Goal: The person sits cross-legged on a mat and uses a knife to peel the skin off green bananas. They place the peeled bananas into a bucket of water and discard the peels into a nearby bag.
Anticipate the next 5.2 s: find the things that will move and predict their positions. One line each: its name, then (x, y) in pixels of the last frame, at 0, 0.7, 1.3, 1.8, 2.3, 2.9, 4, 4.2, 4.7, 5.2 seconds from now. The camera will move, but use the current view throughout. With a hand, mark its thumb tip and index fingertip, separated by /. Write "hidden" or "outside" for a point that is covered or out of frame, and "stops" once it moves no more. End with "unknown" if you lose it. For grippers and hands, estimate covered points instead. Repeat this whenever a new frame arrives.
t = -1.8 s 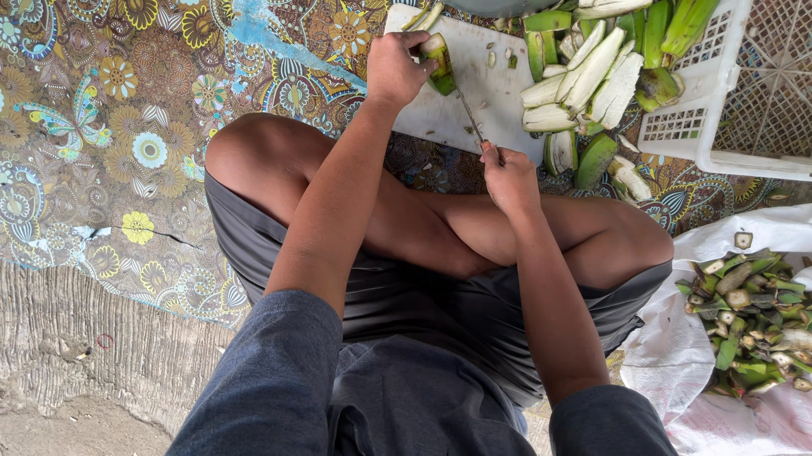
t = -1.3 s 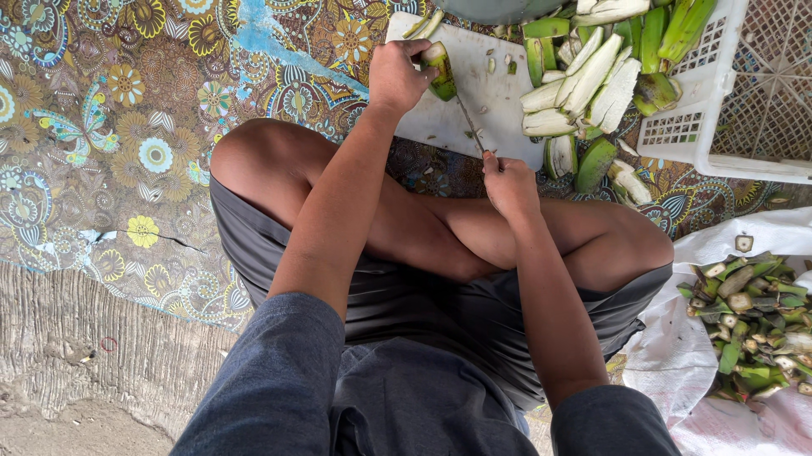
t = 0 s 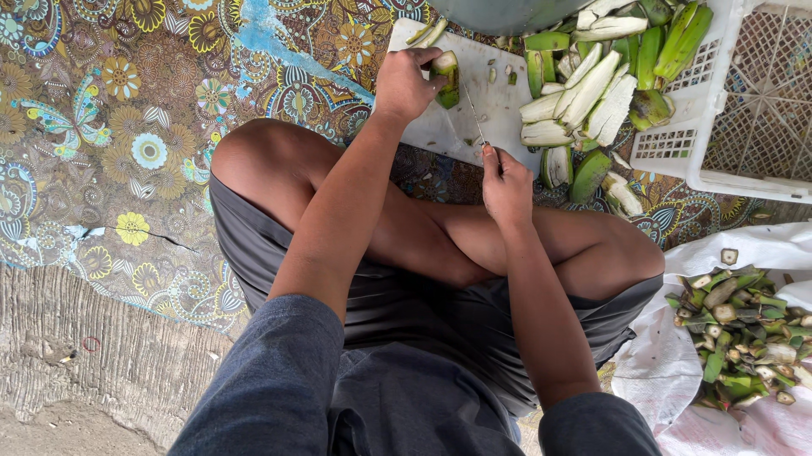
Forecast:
green banana: (445, 80) (441, 76) (435, 92) (499, 134) (503, 143) (501, 138) (507, 141) (506, 141) (520, 145) (510, 143)
kitchen knife: (481, 134) (476, 142) (495, 136) (492, 112) stops
left hand: (443, 80)/(442, 55) (436, 75)/(428, 46) (429, 85)/(420, 79) (499, 142)/(485, 132) (495, 143)/(473, 160) (489, 131)/(476, 155) (496, 141)/(479, 169) (493, 137)/(479, 168) (510, 160)/(497, 149) (491, 147)/(483, 149)
right hand: (489, 149)/(480, 161) (487, 156)/(477, 170) (494, 154)/(497, 169) (530, 110)/(525, 119) (515, 137)/(518, 129) (516, 129)/(516, 122) (533, 127)/(532, 116) (535, 125)/(534, 117) (562, 129)/(527, 123) (553, 119)/(517, 122)

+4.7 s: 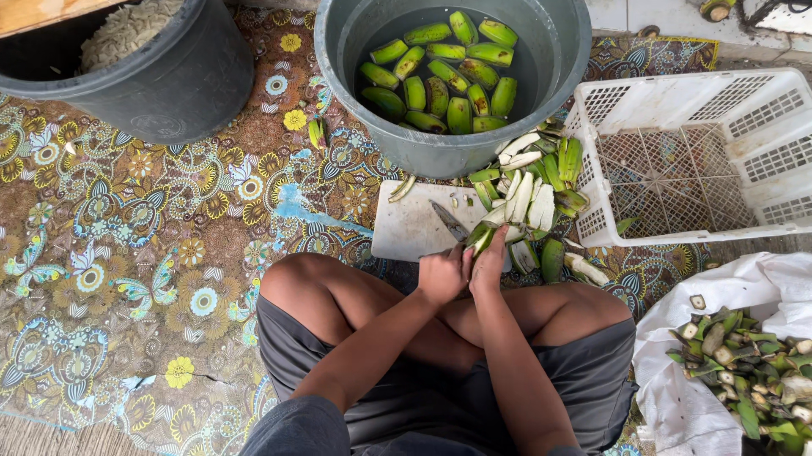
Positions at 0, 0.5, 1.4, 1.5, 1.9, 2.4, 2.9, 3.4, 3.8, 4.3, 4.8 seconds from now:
green banana: (478, 242) (473, 243) (465, 245) (460, 243) (489, 245) (488, 246) (481, 243) (493, 244) (474, 245) (470, 255) (470, 252)
left hand: (472, 252)/(463, 248) (458, 247)/(455, 252) (454, 245)/(450, 266) (448, 242)/(447, 265) (482, 261)/(472, 260) (470, 261)/(470, 260) (459, 261)/(462, 252) (471, 260)/(472, 253) (476, 253)/(466, 234) (443, 244)/(451, 228) (458, 246)/(458, 243)
right hand: (504, 225)/(481, 227) (497, 221)/(475, 229) (490, 225)/(472, 235) (490, 223)/(476, 235) (524, 221)/(492, 222) (516, 213)/(490, 222) (513, 224)/(489, 232) (520, 221)/(483, 223) (500, 229)/(480, 229) (503, 234)/(483, 232) (487, 236)/(472, 239)

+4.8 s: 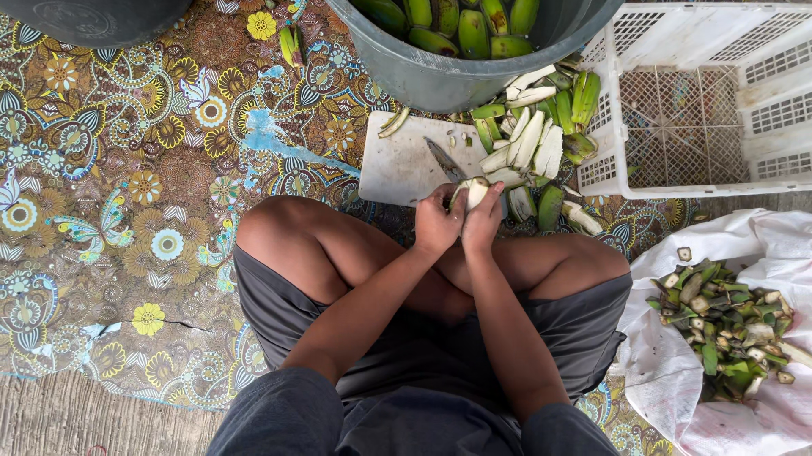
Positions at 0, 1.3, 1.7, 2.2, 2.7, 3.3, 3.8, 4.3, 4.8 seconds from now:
green banana: (475, 198) (454, 199) (455, 200) (461, 202) (463, 199) (480, 200) (490, 196) (482, 192) (489, 196)
left hand: (462, 190)/(461, 187) (457, 217)/(452, 211) (460, 216)/(451, 206) (472, 231)/(462, 216) (467, 227)/(460, 223) (482, 231)/(465, 218) (472, 210)/(462, 204) (460, 216)/(454, 197) (480, 210)/(471, 204)
right hand: (496, 181)/(475, 182) (475, 173)/(464, 196) (478, 175)/(466, 199) (487, 173)/(471, 199) (485, 172)/(471, 193) (514, 173)/(502, 189) (522, 167)/(497, 175) (515, 170)/(493, 185) (524, 178)/(502, 190)

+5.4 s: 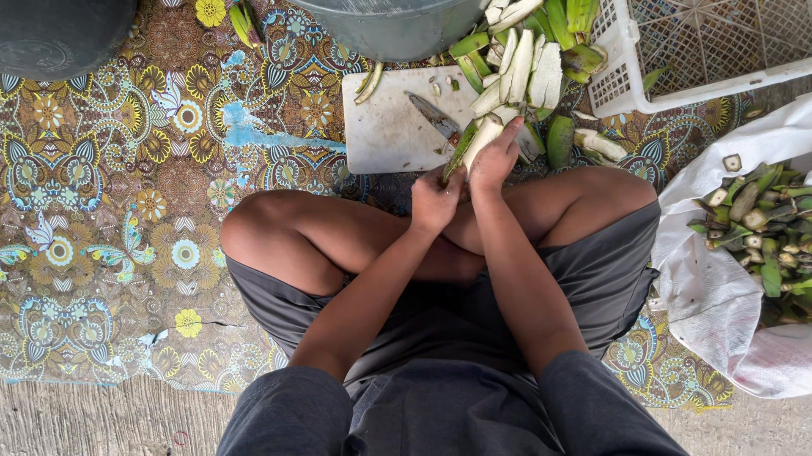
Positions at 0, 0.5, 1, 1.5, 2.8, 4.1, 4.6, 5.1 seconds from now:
green banana: (478, 146) (475, 148) (479, 141) (455, 156) (456, 146) (450, 139) (450, 178) (472, 145)
left hand: (459, 171)/(459, 180) (447, 173)/(449, 161) (461, 169)/(440, 137) (440, 146)/(440, 136) (448, 164)/(438, 148) (440, 143)/(410, 116) (443, 173)/(444, 155) (462, 161)/(409, 132)
right hand: (514, 115)/(492, 130) (518, 101)/(488, 121) (512, 108)/(479, 136) (487, 122)/(469, 153) (481, 127)/(467, 131) (486, 105)/(467, 148) (454, 133)/(464, 175) (506, 124)/(495, 137)

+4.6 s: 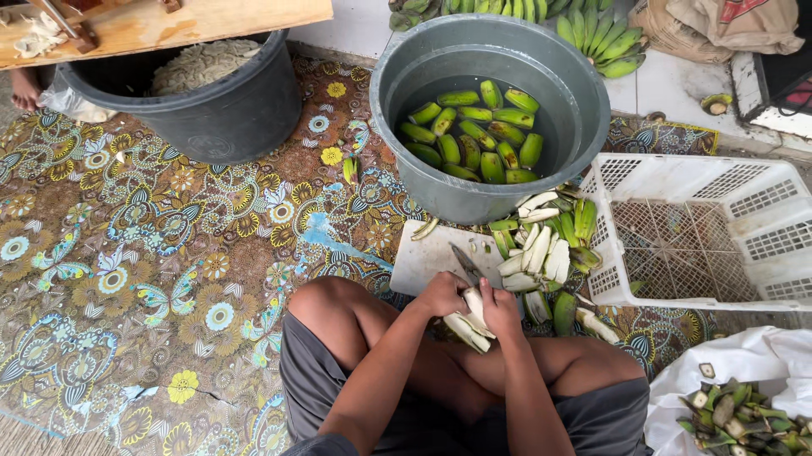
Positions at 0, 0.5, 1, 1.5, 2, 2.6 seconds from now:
green banana: (475, 313) (498, 291) (502, 282) (489, 288) (494, 290) (497, 297)
left hand: (469, 308)/(472, 295) (492, 298)/(451, 269) (492, 304)/(481, 298) (476, 300)/(483, 307) (481, 304)/(474, 305) (490, 297)/(486, 278)
right hand: (487, 278)/(487, 313) (527, 283)/(514, 293) (525, 256)/(506, 269) (509, 277)/(495, 275) (507, 280)/(491, 278) (507, 281)/(488, 286)

